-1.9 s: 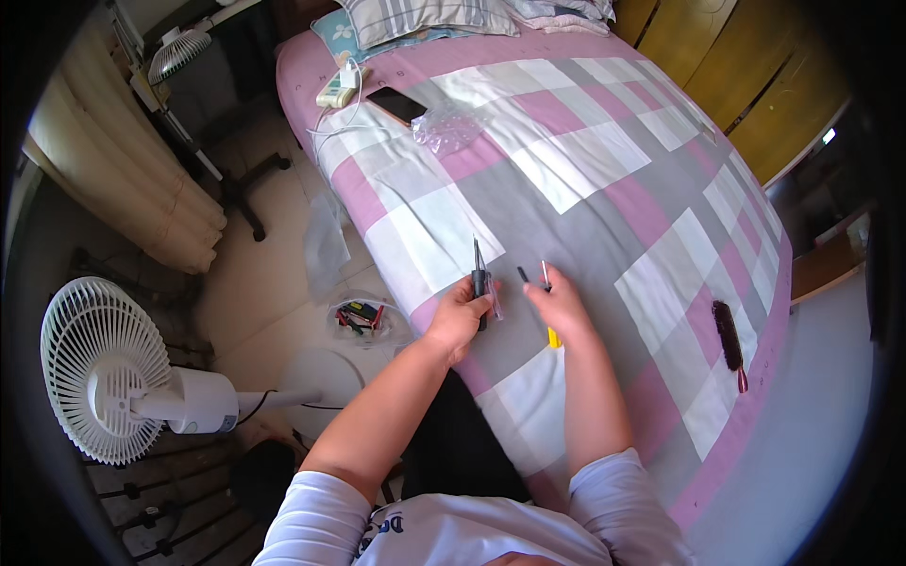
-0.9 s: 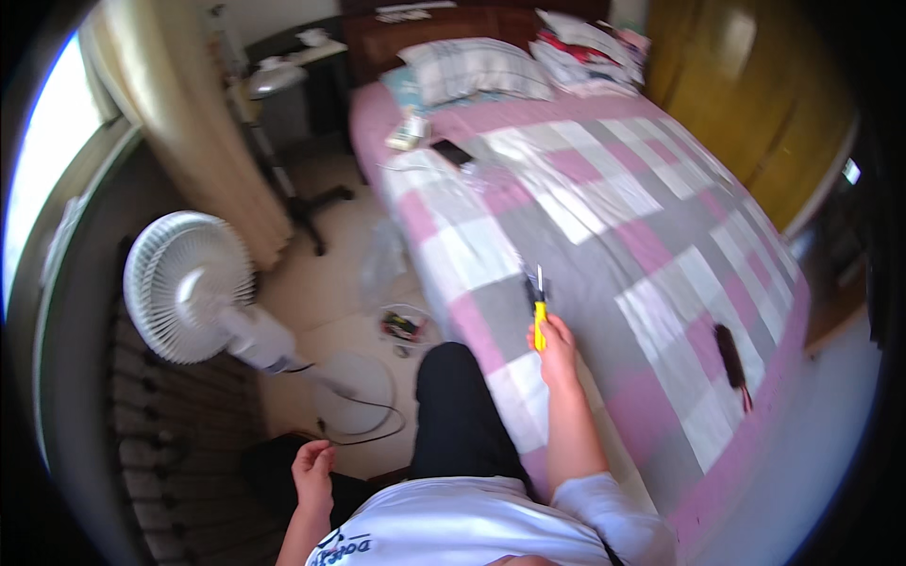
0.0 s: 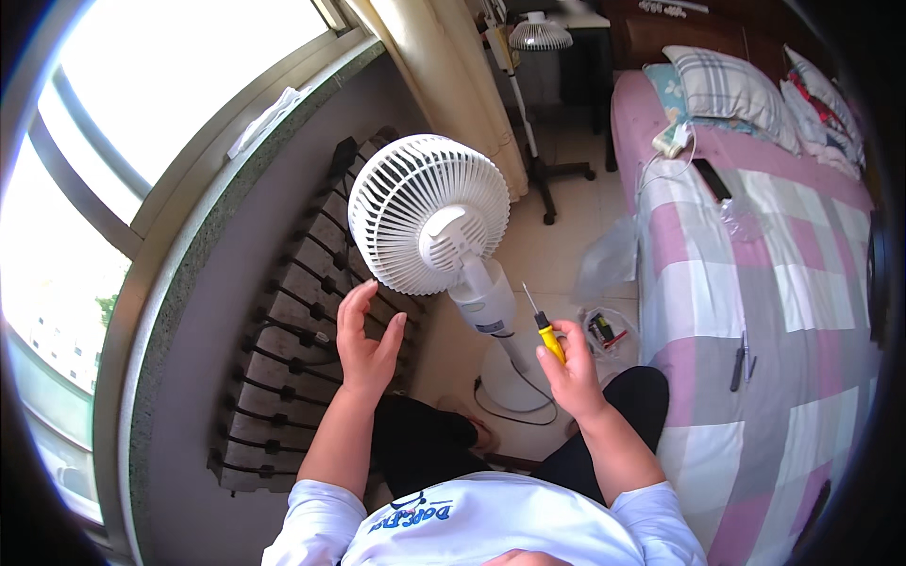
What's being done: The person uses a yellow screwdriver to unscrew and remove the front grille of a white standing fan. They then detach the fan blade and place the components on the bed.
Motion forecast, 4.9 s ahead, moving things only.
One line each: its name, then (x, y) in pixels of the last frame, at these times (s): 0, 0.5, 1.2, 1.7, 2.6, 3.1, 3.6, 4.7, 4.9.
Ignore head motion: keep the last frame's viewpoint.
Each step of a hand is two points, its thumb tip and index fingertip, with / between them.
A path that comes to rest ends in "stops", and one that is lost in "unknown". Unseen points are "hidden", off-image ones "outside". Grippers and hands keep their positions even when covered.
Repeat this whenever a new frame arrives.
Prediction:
yellow-handled screwdriver: (546, 331) (562, 345) (489, 256) (482, 248) (473, 235) (482, 237) hidden hidden (477, 236)
white standing fan: (464, 260) (464, 260) (455, 256) (448, 255) (444, 252) (468, 264) stops
left hand: (399, 319)/(372, 284) (396, 295)/(408, 202) (415, 279)/(445, 196) (392, 271)/(431, 199) (410, 268)/(445, 194) (422, 260)/(459, 190) (421, 250)/(469, 184) (413, 253)/(450, 182) (418, 252)/(448, 184)
right hand: (537, 352)/(547, 331) (561, 360)/(563, 337) (511, 279)/(507, 256) (501, 269)/(498, 248) (511, 264)/(508, 253) (504, 249)/(513, 250) (488, 249)/(493, 246) (499, 246)/(503, 240) (505, 252)/(514, 249)

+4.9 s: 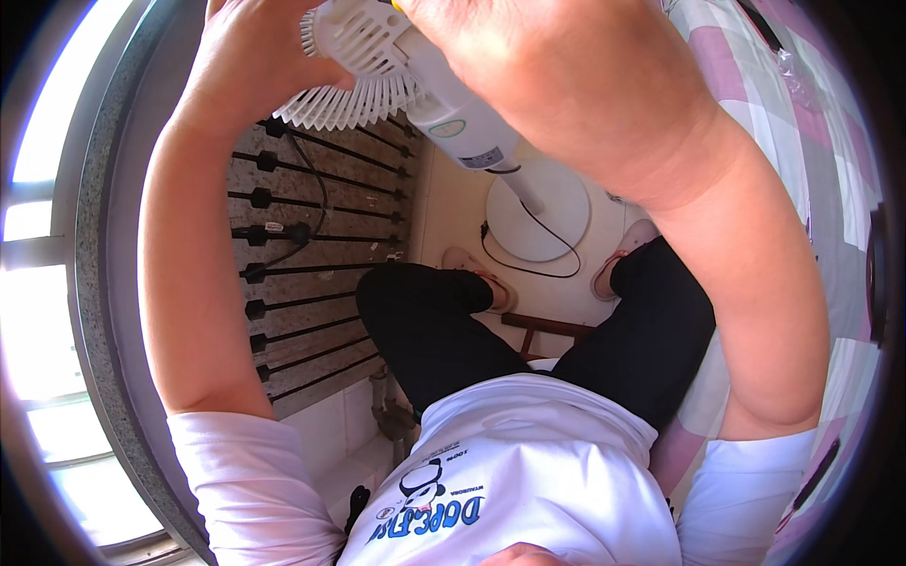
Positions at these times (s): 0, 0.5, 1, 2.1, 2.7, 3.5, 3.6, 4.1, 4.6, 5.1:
yellow-handled screwdriver: (398, 4) (372, 11) (395, 7) outside outside (391, 5) (383, 3) outside outside outside
white standing fan: (425, 68) (408, 81) (418, 72) (414, 68) (423, 67) (412, 73) (412, 75) (429, 64) (412, 74) (430, 64)
left hand: (337, 78)/outside (344, 76)/outside (343, 96)/outside (332, 82)/outside (345, 82)/outside (344, 77)/outside (347, 74)/outside (348, 81)/outside (366, 54)/outside (351, 74)/outside
right hand: (471, 25)/(491, 18) (437, 43)/(462, 28) outside/(451, 46) (421, 9)/outside outside (455, 43)/(476, 28) (452, 41)/(465, 24) outside (421, 15)/(441, 12) (446, 6)/outside

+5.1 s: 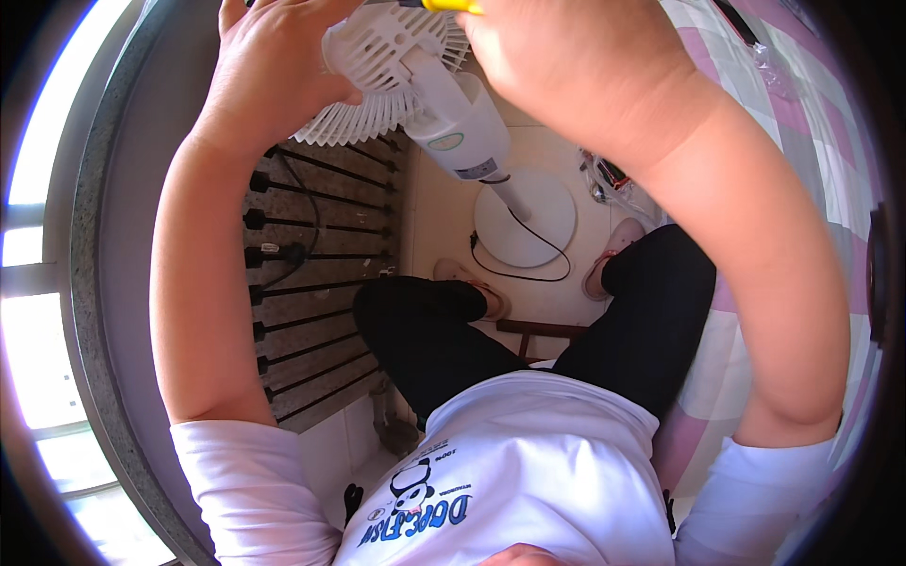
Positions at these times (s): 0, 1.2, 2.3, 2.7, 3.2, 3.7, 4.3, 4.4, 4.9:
yellow-handled screwdriver: (442, 4) (412, 13) (385, 10) (400, 8) (419, 5) (419, 6) (418, 7) (414, 3) outside
white standing fan: (428, 82) (405, 93) (402, 87) (403, 91) (427, 71) (409, 89) (423, 78) stops
left hand: (350, 93)/outside (379, 90)/outside (359, 77)/outside (364, 76)/outside (348, 88)/outside (370, 76)/outside (353, 86)/outside (369, 80)/outside (350, 90)/outside
right hand: (453, 29)/(467, 11) (451, 42)/(444, 49) (430, 30)/(435, 29) (427, 35)/(444, 31) (438, 13)/(449, 49) (428, 43)/(437, 31) (450, 6)/(451, 24) (441, 18)/(448, 28) (436, 23)/(456, 18)

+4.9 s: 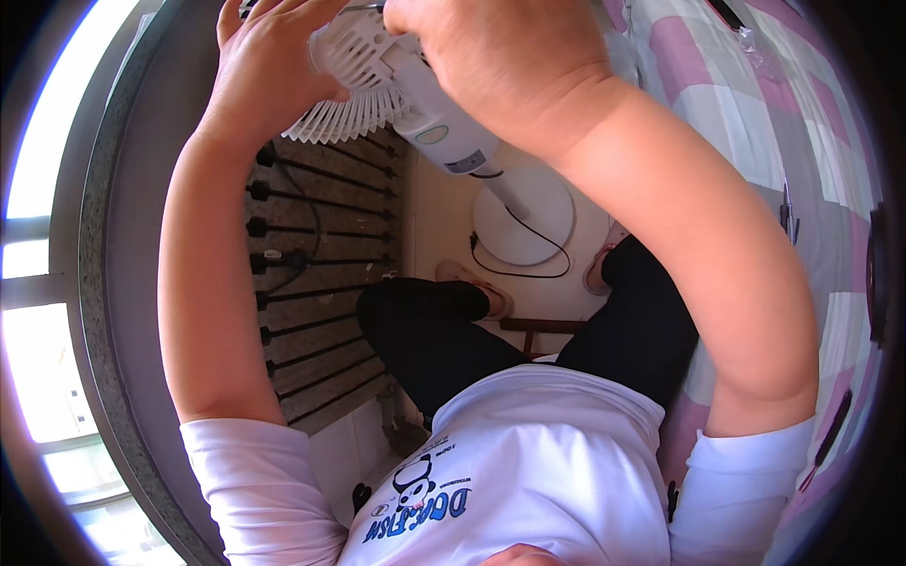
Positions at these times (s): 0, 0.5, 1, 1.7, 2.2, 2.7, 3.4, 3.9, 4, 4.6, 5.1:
yellow-handled screwdriver: (381, 8) (407, 16) outside (387, 7) (433, 8) (397, 7) (411, 12) (417, 19) (405, 7) (434, 28) (465, 32)
left hand: (341, 97)/outside (334, 91)/outside (354, 71)/outside (339, 93)/outside (342, 94)/outside (338, 91)/outside (331, 88)/outside (332, 87)/outside (333, 89)/outside (344, 87)/outside (371, 102)/outside
right hand: (415, 29)/(434, 23) (436, 33)/(441, 38) (403, 30)/(418, 22) (434, 38)/(443, 26) (464, 16)/(469, 15) (423, 41)/(432, 38) (437, 35)/(432, 25) (438, 32)/(438, 26) (437, 15)/(427, 8) (455, 41)/(454, 50) (471, 55)/(468, 18)

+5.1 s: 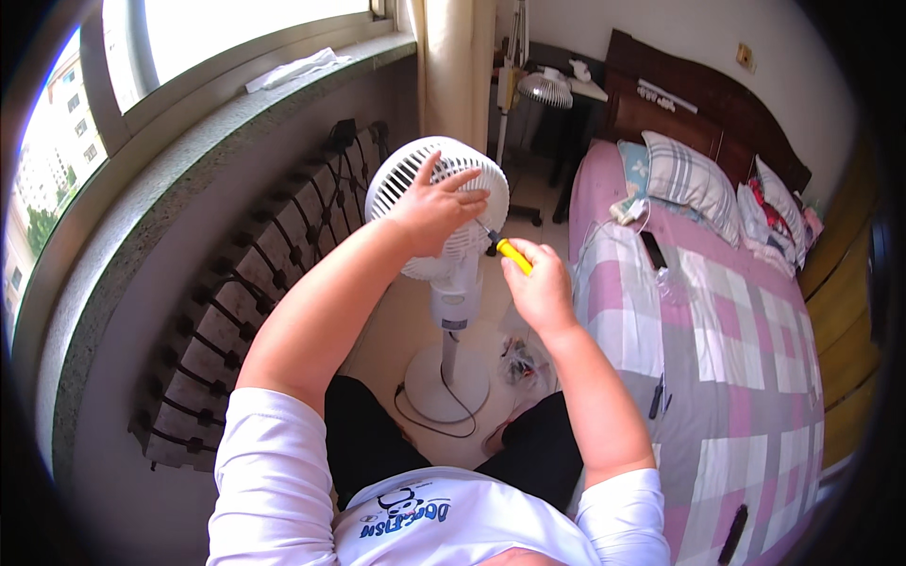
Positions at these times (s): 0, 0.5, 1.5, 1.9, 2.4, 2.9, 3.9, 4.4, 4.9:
yellow-handled screwdriver: (507, 249) (512, 259) (538, 273) (556, 336) (586, 415) (601, 412) (649, 483) outside outside
white standing fan: (450, 265) (456, 269) (468, 269) (487, 325) (522, 374) (556, 367) stops
left hand: (429, 256)/(481, 205) (441, 337)/(420, 307) (483, 340)/(446, 293) (490, 389)/(456, 334) (510, 429)/(494, 363) (516, 422)/(532, 361) (475, 387)/(469, 372) (423, 522)/(422, 519) (425, 478)/(435, 475)
right hand: (504, 262)/(511, 242) (508, 271)/(514, 251) (540, 284)/(535, 257) (558, 354)/(560, 321) (580, 433)/(598, 402) (590, 436)/(615, 412) (635, 489)/(643, 489) outside (603, 564)/outside

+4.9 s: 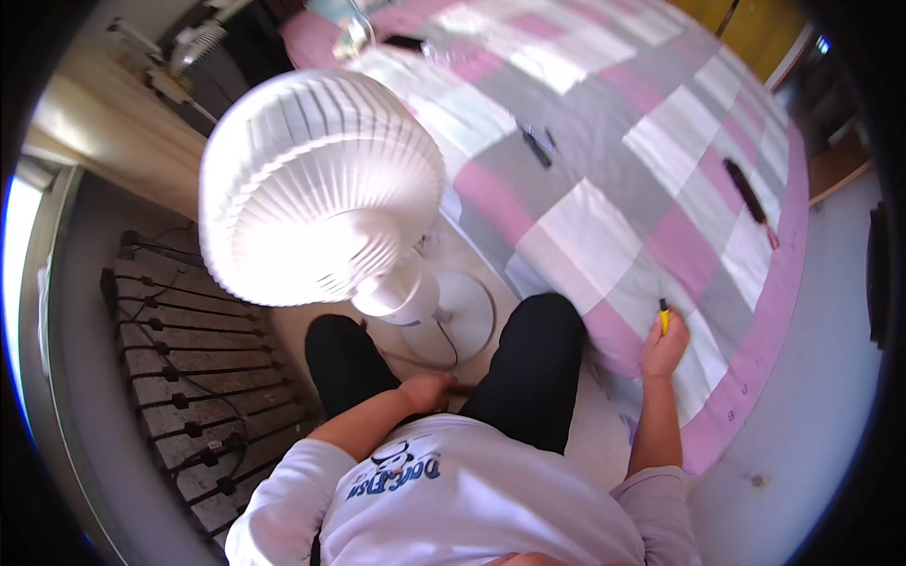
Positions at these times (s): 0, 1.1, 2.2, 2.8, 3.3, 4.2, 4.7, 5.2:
yellow-handled screwdriver: (664, 317) (461, 272) (386, 284) (378, 243) (373, 232) (350, 203) (408, 238) (371, 223)
white standing fan: (365, 262) (374, 289) (350, 297) (348, 278) (346, 261) (326, 213) (355, 264) hidden
left hand: (447, 401)/(451, 389) (433, 319)/(385, 260) (307, 249)/(338, 161) unknown
right hand: (658, 319)/(670, 311) (457, 285)/(450, 275) (397, 305)/(396, 283) (386, 267)/(388, 243) (377, 261)/(379, 226) (360, 246)/(368, 225) (412, 263)/(409, 241) (382, 250)/(371, 222)

